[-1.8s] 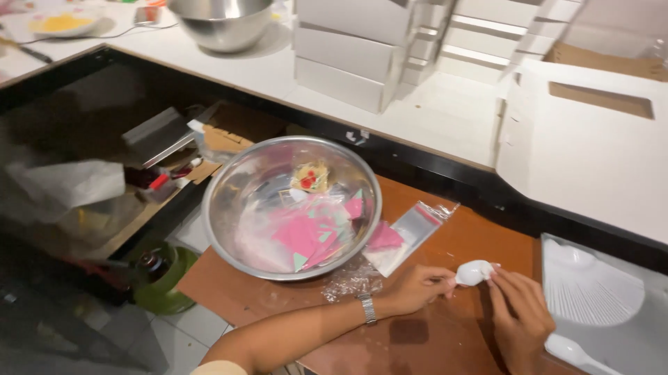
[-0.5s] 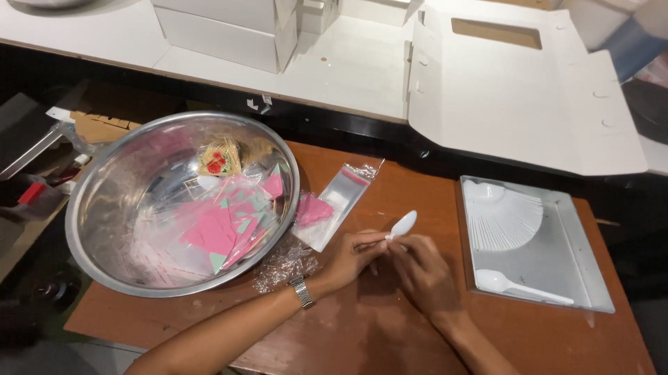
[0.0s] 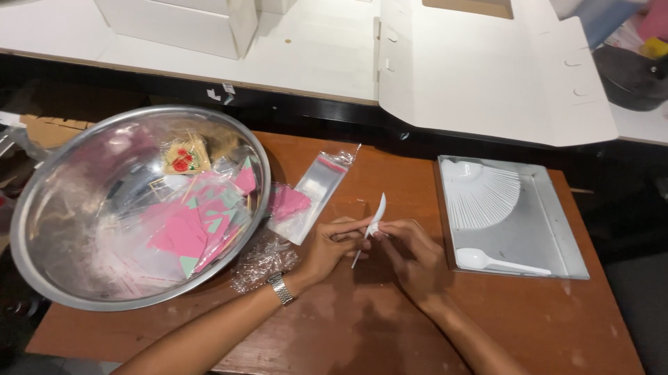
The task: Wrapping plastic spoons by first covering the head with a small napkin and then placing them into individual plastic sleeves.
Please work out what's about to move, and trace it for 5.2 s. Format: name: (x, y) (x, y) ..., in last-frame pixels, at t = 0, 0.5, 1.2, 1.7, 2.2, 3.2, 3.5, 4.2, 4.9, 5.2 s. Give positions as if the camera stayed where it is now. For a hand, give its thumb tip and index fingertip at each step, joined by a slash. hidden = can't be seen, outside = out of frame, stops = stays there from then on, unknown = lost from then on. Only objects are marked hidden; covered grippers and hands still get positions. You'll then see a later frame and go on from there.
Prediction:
white plastic spoon: (369, 229) (366, 228) (362, 225) (377, 246) (382, 240) (504, 261) (503, 263) (499, 272) stops
small white napkin: (374, 228) (368, 241) (362, 274) (405, 254) (416, 258) (511, 258) (535, 258) (531, 249) (473, 246) (450, 245)
left hand: (373, 243)/(372, 218) (370, 238)/(371, 224) (364, 230)/(372, 227) (380, 261)/(371, 245) (382, 263)/(381, 243) (374, 259)/(383, 258) (375, 260)/(384, 260) (379, 263)/(388, 261) (376, 269)/(384, 267) (378, 282)/(389, 274)
right hand: (378, 234)/(378, 230) (370, 248)/(370, 244) (366, 275)/(368, 274) (372, 247)/(380, 235) (383, 244)/(381, 237) (503, 264)/(494, 261) (504, 264)/(497, 263) (499, 250)/(496, 250) (406, 247)/(392, 229) (404, 233)/(396, 232)

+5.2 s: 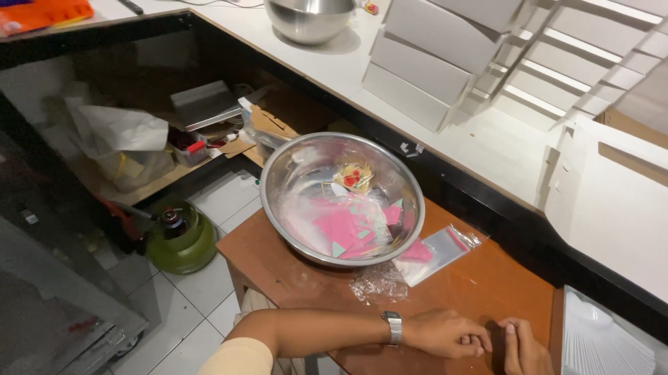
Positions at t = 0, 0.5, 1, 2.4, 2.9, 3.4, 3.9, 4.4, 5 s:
white plastic spoon: (340, 191) hidden hidden (514, 302) (490, 298) (489, 307) (488, 306) (493, 313) (491, 317)
small white napkin: (562, 364) (522, 343) (506, 344) (527, 323) (494, 302) (495, 307) (538, 309) stops
left hand: (476, 352)/(487, 353) (415, 219)/(397, 226) (333, 186)/(345, 189) (510, 300)/(525, 305) (488, 306)/(485, 323) (480, 315)/(469, 320) (486, 303)/(488, 323) (485, 319)/(499, 318) (480, 321)/(497, 322)
right hand: (509, 328)/(499, 324) (509, 323)/(507, 320) (488, 333)/(487, 330) (527, 328)/(527, 311) (505, 319)/(504, 295) (501, 310)/(499, 305) (544, 309)/(544, 306) (524, 313)/(525, 299) (529, 311)/(522, 299)

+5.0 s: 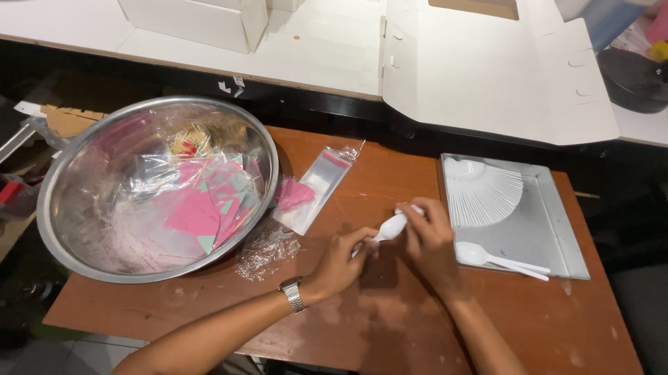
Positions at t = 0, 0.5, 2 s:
small white napkin: (411, 210) (406, 211) (385, 236)
left hand: (372, 244)/(386, 238) (376, 232)/(381, 234) (377, 237)/(376, 225)
right hand: (406, 217)/(396, 208) (410, 215)/(408, 213) (385, 238)/(378, 226)

